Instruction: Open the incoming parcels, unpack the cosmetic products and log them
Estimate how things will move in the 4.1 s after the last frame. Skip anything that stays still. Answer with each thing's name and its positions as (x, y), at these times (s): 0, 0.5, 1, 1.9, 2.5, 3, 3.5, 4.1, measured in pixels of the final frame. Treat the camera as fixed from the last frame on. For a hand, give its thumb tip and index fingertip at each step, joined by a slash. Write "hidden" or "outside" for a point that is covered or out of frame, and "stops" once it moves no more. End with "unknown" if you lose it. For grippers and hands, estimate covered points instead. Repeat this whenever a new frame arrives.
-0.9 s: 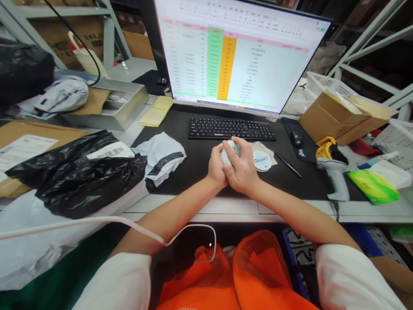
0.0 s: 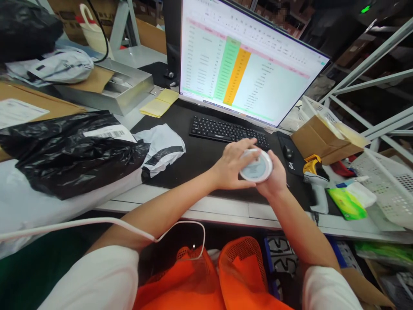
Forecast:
white round compact with blue label: (256, 165) (238, 153) (220, 157) (214, 159) stops
white round compact with beauty logo: (261, 166) (261, 166) (250, 166) (243, 178) (239, 165) (242, 170) (242, 171) (244, 179)
beige powder puff: hidden hidden hidden hidden hidden hidden (241, 171) (244, 181)
left hand: (256, 183)/(261, 156) (241, 156)/(241, 152) (228, 161)/(220, 146) (241, 160)/(249, 166) (232, 152)/(248, 159) (233, 155)/(249, 161) (233, 153)/(249, 161) (241, 165)/(252, 171)
right hand: (268, 149)/(250, 147) (244, 158)/(238, 145) (244, 167)/(248, 155) (240, 188)/(237, 168) (259, 161)/(272, 140) (253, 173)/(266, 145) (272, 167)/(260, 151) (241, 187)/(239, 176)

